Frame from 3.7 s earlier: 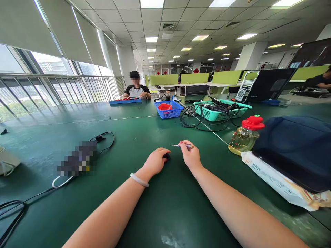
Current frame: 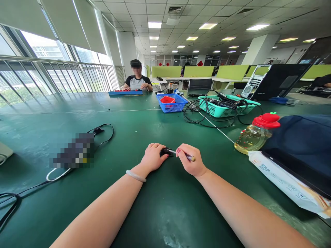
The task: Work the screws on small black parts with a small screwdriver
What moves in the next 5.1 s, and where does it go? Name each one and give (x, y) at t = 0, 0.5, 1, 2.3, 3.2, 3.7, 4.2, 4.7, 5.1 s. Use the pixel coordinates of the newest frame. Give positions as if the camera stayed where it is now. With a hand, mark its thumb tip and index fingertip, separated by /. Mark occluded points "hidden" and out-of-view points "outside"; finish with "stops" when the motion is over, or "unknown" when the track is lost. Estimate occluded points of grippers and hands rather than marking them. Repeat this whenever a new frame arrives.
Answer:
small screwdriver: (182, 154) (175, 162) (173, 163) (177, 154) (171, 156) (172, 155) (175, 159) (174, 160) (176, 160)
right hand: (178, 149)/(179, 160) (169, 161)/(172, 165) (169, 164)/(168, 164) (171, 152)/(172, 159) (164, 157)/(162, 158) (168, 154)/(166, 157) (171, 154)/(172, 164) (169, 157)/(175, 167) (171, 157)/(177, 166)

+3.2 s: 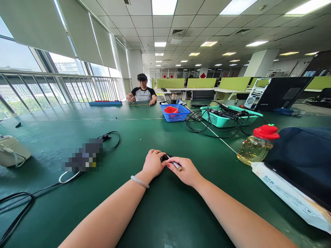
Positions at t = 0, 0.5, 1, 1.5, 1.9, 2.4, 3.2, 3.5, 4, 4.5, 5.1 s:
small screwdriver: (174, 163) (175, 162) (178, 166) stops
right hand: (167, 164)/(165, 165) (171, 161)/(169, 164) (174, 161)/(175, 171) (172, 164)/(178, 173) (174, 164)/(179, 173) (174, 165)/(179, 173) (175, 164)/(180, 173) (174, 164)/(179, 174) (173, 164)/(177, 173) stops

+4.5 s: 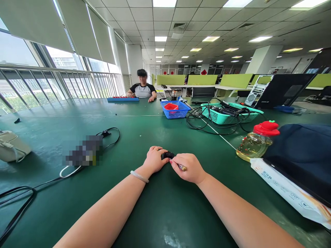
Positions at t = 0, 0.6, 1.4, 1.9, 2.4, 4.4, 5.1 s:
small screwdriver: (177, 164) (178, 163) (183, 156) (183, 155) (179, 158) (187, 148) (184, 149)
right hand: (172, 161)/(175, 169) (173, 160)/(175, 168) (178, 150)/(178, 160) (177, 148)/(179, 158) (172, 157)/(174, 161) (186, 143)/(189, 147) (181, 145)/(184, 149)

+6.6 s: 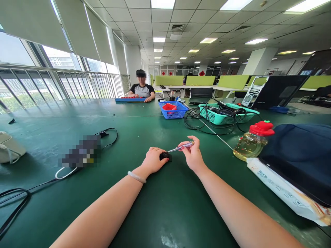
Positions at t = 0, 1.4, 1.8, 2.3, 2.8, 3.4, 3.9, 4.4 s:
black plastic housing: (165, 156) (166, 156) (166, 159) (166, 158) (166, 161) (168, 166) stops
left hand: (167, 159)/(167, 154) (168, 161)/(167, 155) (168, 161)/(168, 156) (168, 162)/(169, 156) (171, 169)/(170, 161) (173, 175)/(173, 165) stops
right hand: (181, 145)/(187, 138) (181, 145)/(187, 137) (182, 145)/(188, 137) (182, 143)/(187, 134) (188, 139)/(187, 130) (186, 139)/(187, 132) stops

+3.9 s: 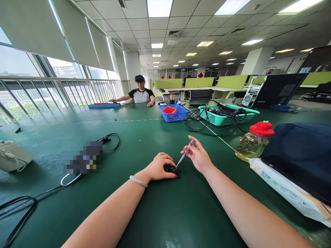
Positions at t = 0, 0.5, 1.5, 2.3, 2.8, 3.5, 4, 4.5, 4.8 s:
black plastic housing: (171, 169) (171, 170) (172, 170) (171, 169) (170, 166) (169, 163) stops
left hand: (176, 179)/(176, 169) (176, 179)/(176, 169) (176, 178)/(177, 168) (176, 177)/(177, 169) (175, 172)/(175, 164) (172, 167)/(172, 160) stops
right hand: (189, 143)/(188, 137) (189, 143)/(188, 137) (186, 143)/(186, 139) (185, 147)/(188, 146) (188, 146)/(189, 144) (188, 148)/(188, 146) (187, 146)/(190, 146) stops

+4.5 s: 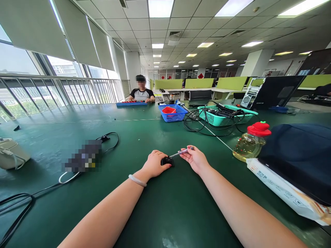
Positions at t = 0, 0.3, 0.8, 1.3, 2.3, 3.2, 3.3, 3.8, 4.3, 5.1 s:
small screwdriver: (182, 152) (181, 154) (184, 152) (175, 156) (179, 153) (180, 151) (181, 152) (173, 157) (170, 160) (174, 156)
small black and silver piece: hidden (170, 163) (177, 174) stops
right hand: (186, 148)/(189, 148) (184, 148)/(187, 148) (186, 141)/(188, 143) (172, 158)/(170, 151) (179, 150)/(178, 146) (181, 148)/(179, 143) (182, 148)/(180, 143) (173, 157)/(168, 152) (172, 161)/(163, 159) (175, 157)/(169, 152)

